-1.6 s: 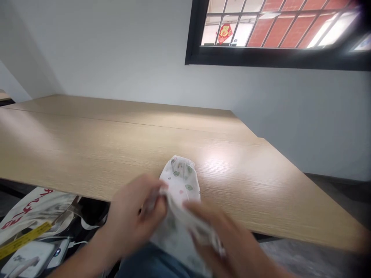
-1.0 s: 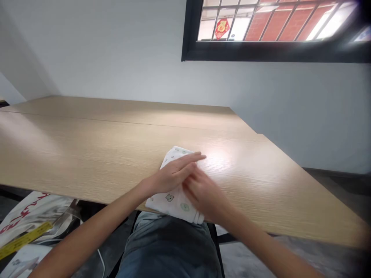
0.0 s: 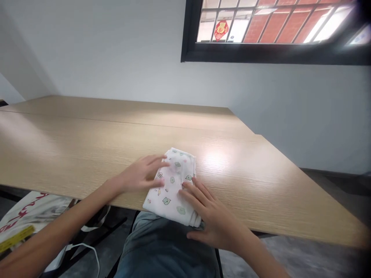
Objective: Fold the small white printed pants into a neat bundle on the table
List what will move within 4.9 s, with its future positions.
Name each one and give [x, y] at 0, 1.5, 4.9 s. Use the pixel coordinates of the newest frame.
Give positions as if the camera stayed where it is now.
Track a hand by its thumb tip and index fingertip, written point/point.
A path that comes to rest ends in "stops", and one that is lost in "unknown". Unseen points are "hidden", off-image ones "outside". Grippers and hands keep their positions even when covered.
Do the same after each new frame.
left hand: [164, 184]/[171, 164] [146, 180]/[147, 169] unknown
right hand: [190, 224]/[181, 189] [219, 210]/[215, 213] unknown

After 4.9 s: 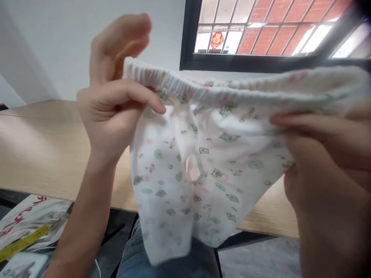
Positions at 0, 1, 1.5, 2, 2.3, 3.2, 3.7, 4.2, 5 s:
small white printed pants: [206, 151] [179, 159] [176, 161] [176, 161] [176, 161] [179, 161] [154, 177] [176, 179] [177, 179]
left hand: [143, 79]/[157, 105] [169, 148]/[168, 140] [164, 208]/[164, 191] [218, 172]/[209, 163] [252, 238]/[231, 195] [222, 207]/[217, 211] [135, 201]/[144, 199] [158, 211]/[168, 207] [177, 249]/[185, 216]

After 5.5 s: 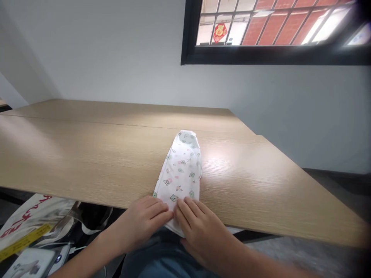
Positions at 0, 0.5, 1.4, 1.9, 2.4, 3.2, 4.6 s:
small white printed pants: [180, 176] [171, 205] [175, 182] [186, 181] [186, 181] [189, 220] [188, 188]
left hand: [164, 216]/[174, 212] [152, 232]/[172, 210] [189, 198]/[201, 186] [205, 161]/[207, 162] [206, 151]/[202, 145] [162, 251]/[179, 221] [183, 170]/[179, 178]
right hand: [181, 236]/[177, 214] [188, 229]/[177, 211] [172, 214]/[166, 206] [185, 216]/[177, 195] [185, 220]/[176, 200] [219, 228]/[202, 214] [200, 208]/[198, 208]

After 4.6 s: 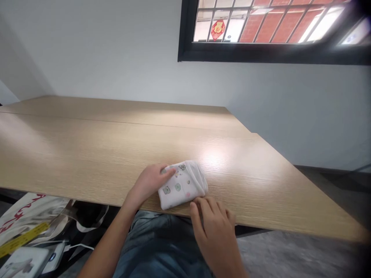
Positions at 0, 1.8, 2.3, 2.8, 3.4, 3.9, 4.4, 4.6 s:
small white printed pants: [183, 185] [260, 261] [303, 225] [168, 175] [175, 158] stops
left hand: [178, 167]/[174, 175] outside [250, 175]/[276, 198] [151, 145]/[152, 146] [165, 146]/[161, 137] [155, 210]/[155, 188] [201, 158]/[198, 155] [222, 202]/[215, 194]

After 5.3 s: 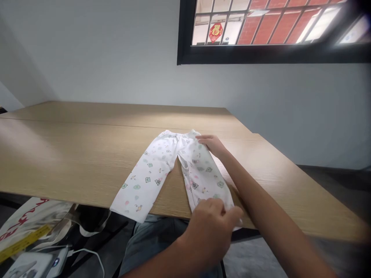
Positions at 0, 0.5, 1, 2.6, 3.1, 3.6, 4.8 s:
small white printed pants: [177, 162] [150, 174] [187, 183] hidden [182, 183] [179, 186] [178, 199]
left hand: [227, 219]/[235, 218] [119, 197]/[130, 190] [185, 194]/[183, 202] unknown
right hand: [199, 141]/[195, 139] [157, 144]/[155, 138] [178, 144]/[174, 147] unknown

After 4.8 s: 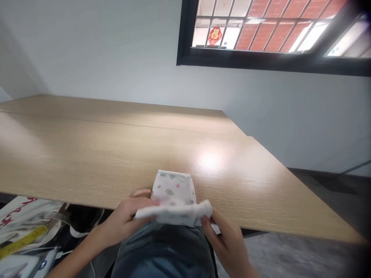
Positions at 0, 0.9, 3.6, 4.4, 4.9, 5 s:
small white printed pants: [174, 200] [176, 192] [203, 178] [179, 164] [176, 166] [176, 166]
left hand: [153, 212]/[159, 210] [145, 176]/[148, 169] [179, 116]/[194, 120] [164, 142]/[160, 136] [166, 152]/[160, 148] [164, 156]/[159, 153]
right hand: [204, 217]/[201, 220] [215, 194]/[209, 193] [237, 148]/[235, 157] [194, 140]/[194, 142] [167, 148]/[161, 147] [160, 149]/[156, 148]

